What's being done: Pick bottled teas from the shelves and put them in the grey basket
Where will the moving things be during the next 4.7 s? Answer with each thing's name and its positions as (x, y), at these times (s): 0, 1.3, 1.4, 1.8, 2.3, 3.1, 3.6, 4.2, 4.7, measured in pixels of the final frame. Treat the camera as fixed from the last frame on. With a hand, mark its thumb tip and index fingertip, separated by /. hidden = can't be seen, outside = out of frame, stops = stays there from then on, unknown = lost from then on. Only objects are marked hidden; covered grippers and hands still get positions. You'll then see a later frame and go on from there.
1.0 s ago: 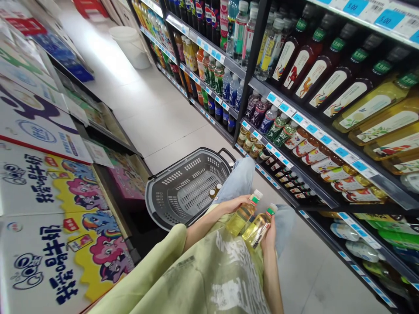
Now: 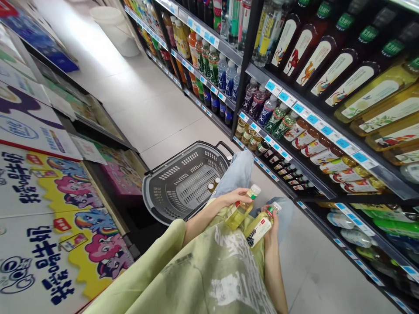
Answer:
yellow tea bottle with black-patterned label: (240, 209) (230, 204) (226, 203) (214, 194) (193, 180) (203, 199) (204, 196) (204, 190) hidden
yellow tea bottle with black-patterned label: hidden (259, 223) (260, 224) (260, 224) (260, 225) (258, 225) (258, 223) (256, 223) (235, 200)
left hand: (252, 203)/(253, 200) (235, 184)/(232, 182) (228, 183)/(226, 180) (207, 175)/(204, 176) (189, 167)/(183, 172) (205, 198)/(207, 195) (209, 191)/(211, 188) (272, 206)/(272, 200) (230, 183)/(230, 185)

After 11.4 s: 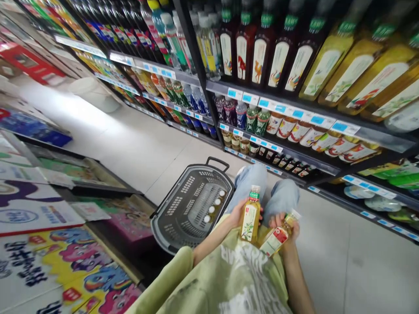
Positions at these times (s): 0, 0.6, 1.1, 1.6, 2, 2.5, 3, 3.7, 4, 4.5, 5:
yellow tea bottle with green leaf label: (278, 236) (278, 232) (271, 230) (272, 230) (273, 231) (271, 229) stops
left hand: (249, 199)/(259, 209) (253, 202)/(263, 213) (254, 204)/(259, 206) (254, 203)/(260, 205) (258, 210)/(260, 206) (252, 211)/(257, 203) (263, 205)/(261, 204) (265, 204)/(262, 200) (259, 203)/(264, 200) (266, 205)/(258, 203) (266, 206)/(263, 200)
right hand: (295, 219)/(281, 222) (292, 212)/(278, 217) (279, 208)/(271, 208) unknown

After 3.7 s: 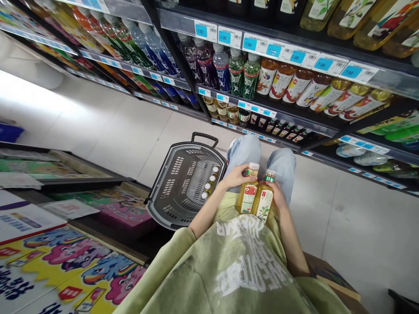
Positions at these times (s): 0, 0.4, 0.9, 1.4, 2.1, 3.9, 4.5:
yellow tea bottle with green leaf label: (248, 191) (248, 190) (246, 191) (248, 191) (242, 190) (200, 211) (205, 206)
left hand: (258, 179)/(255, 174) (252, 179)/(256, 174) (259, 180)/(250, 178) (259, 181)/(256, 174) (248, 173)/(238, 175) (204, 201)/(203, 203) (204, 166)/(206, 168)
right hand: (264, 181)/(264, 179) (264, 181)/(264, 179) (264, 181)/(263, 178) (264, 181)/(263, 178) (263, 180)/(263, 179) (260, 179)/(260, 178) (276, 176)/(265, 175)

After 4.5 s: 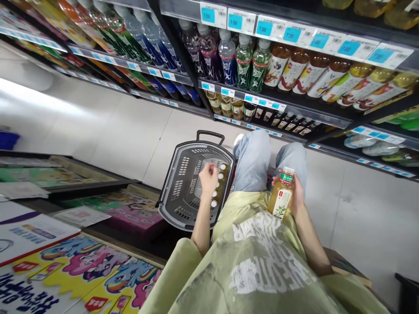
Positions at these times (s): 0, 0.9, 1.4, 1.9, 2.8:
yellow tea bottle with green leaf label: (282, 195) (280, 191) (280, 192) (280, 192) (242, 186)
left hand: (214, 165)/(216, 167) (282, 197)/(279, 182) (279, 193)/(283, 185) (273, 182)/(275, 178) (226, 169)/(222, 173)
right hand: (293, 172)/(279, 172) (296, 177)/(290, 172) (295, 172)/(287, 168) (283, 180)/(276, 169) (260, 198)/(255, 180)

